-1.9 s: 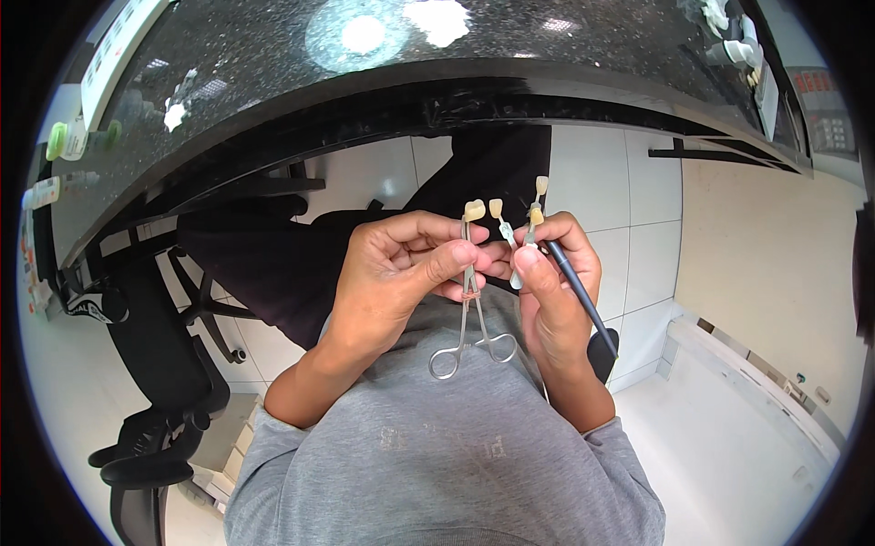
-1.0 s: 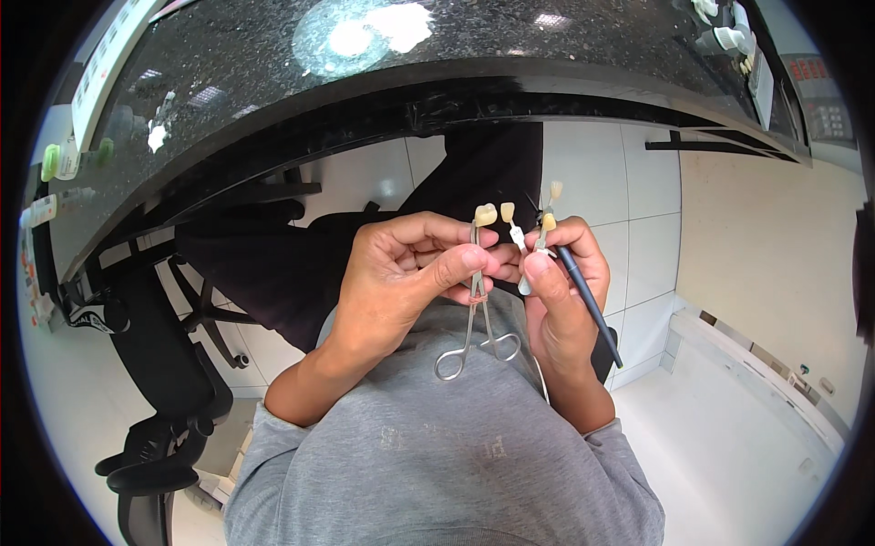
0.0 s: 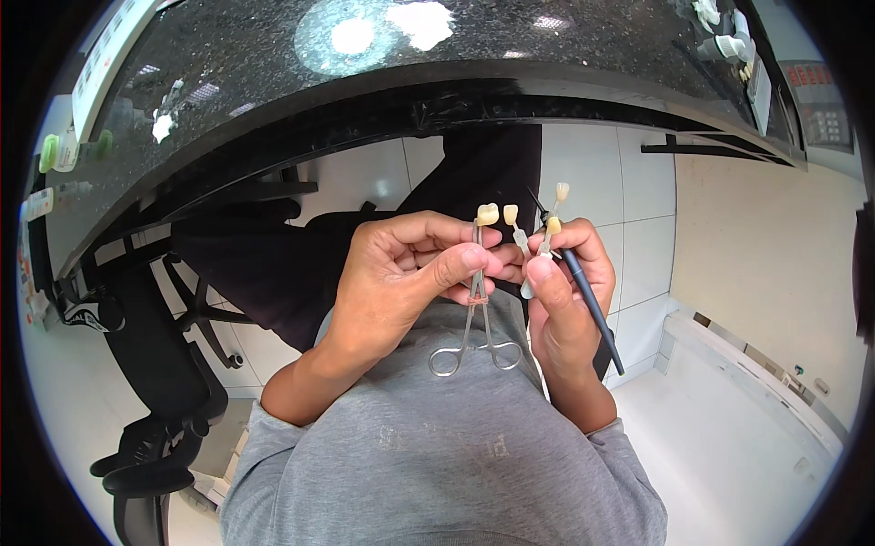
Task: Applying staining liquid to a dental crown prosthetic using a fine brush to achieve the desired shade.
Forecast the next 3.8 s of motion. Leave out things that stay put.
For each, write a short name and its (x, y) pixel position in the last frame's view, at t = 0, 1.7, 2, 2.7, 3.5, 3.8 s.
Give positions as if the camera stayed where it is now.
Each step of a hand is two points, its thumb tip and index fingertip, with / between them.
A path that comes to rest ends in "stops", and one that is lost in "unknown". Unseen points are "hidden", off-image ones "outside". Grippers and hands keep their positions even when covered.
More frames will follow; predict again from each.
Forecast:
dental crown clamped in metal forceps: (487, 216) (456, 216) (443, 228) (299, 248) (145, 267) (152, 279)
fine black staining brush: (581, 283) (556, 275) (616, 350) outside hidden hidden
bunch of tooth shade guide tabs: (539, 240) (514, 239) (533, 317) outside outside outside
left hand: (482, 248)/(491, 238) (465, 253)/(456, 233) (439, 266)/(435, 247) (294, 262)/(305, 245) (160, 267)/(124, 245) (170, 278)/(131, 254)
right hand: (534, 263)/(543, 245) (505, 265)/(520, 241) (506, 333)/(561, 301) outside unknown

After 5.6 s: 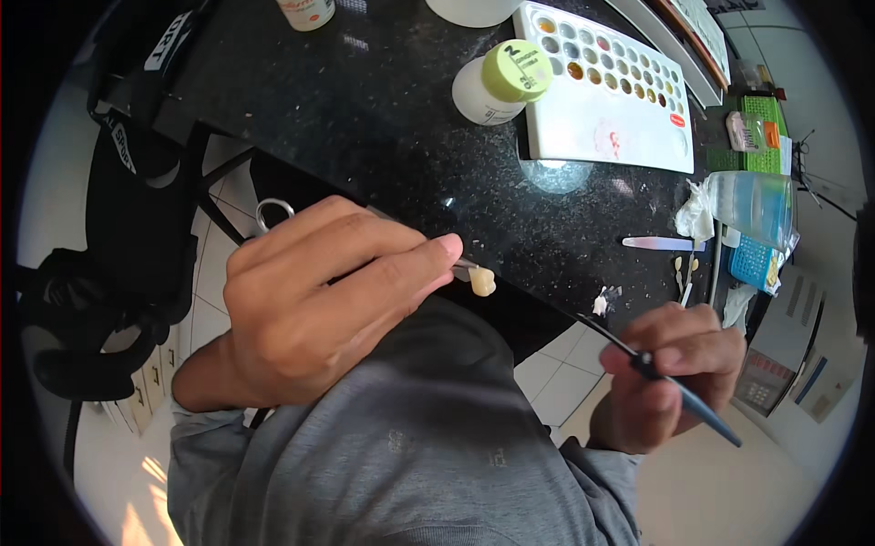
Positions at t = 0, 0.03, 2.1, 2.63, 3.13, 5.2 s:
dental crown clamped in metal forceps: (480, 280) (476, 281) (475, 293) (476, 294) (473, 294) (465, 294)
fine black staining brush: (662, 377) (642, 377) (576, 359) (577, 360) (578, 365) (575, 377)
left hand: (434, 267)/(455, 241) (430, 269)/(451, 243) (418, 279)/(444, 248) stops
right hand: (658, 389)/(675, 349) (632, 389)/(657, 352) (533, 349)/(581, 337) (535, 352)/(578, 340) (538, 362)/(582, 347) (517, 376)/(566, 363)

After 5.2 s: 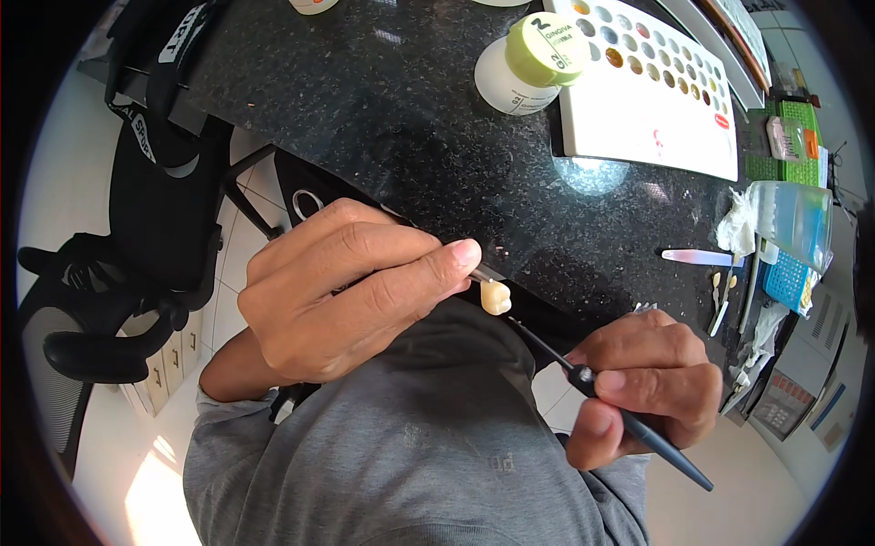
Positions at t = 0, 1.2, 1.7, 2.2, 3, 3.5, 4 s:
fine black staining brush: (607, 399) (591, 388) (592, 388) (592, 392) (589, 390) (591, 390) (598, 395)
left hand: (445, 272)/(474, 246) (464, 275)/(474, 247) (463, 277)/(477, 247) unknown

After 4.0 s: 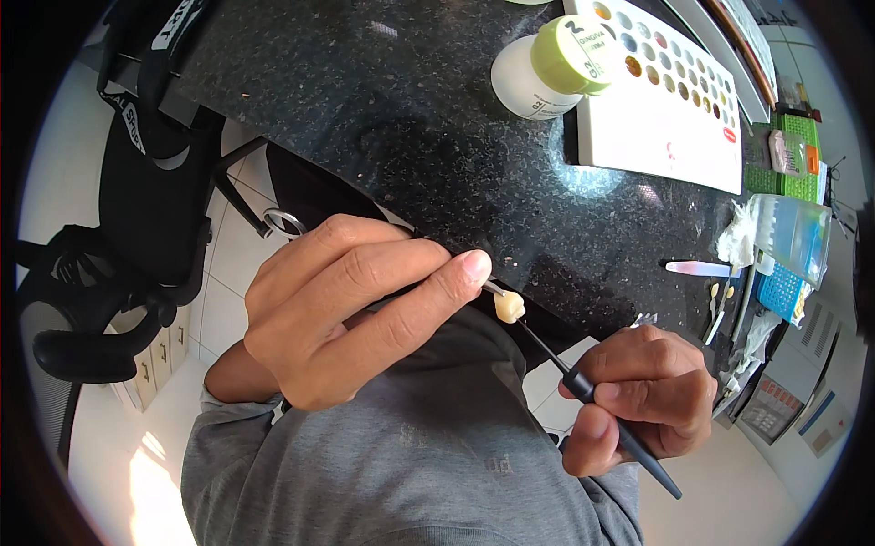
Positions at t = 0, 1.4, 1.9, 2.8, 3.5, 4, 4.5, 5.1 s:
dental crown clamped in metal forceps: (509, 306) (435, 316) (496, 320) (531, 297) (533, 308) (537, 310) stops
fine black staining brush: (600, 405) (732, 349) (744, 397) (701, 394) (619, 416) stops
left hand: (451, 279)/(483, 257) (443, 303)/(452, 289) (489, 309)/(510, 290) (525, 337)/(519, 309) (522, 330)/(515, 307) (525, 331)/(518, 307) stops
right hand: (556, 400)/(606, 391) (722, 307)/(739, 300) (749, 406)/(757, 364) (675, 371)/(712, 359) (566, 400)/(619, 400) (564, 398)/(619, 401) (566, 397)/(621, 400) (571, 397)/(627, 394)

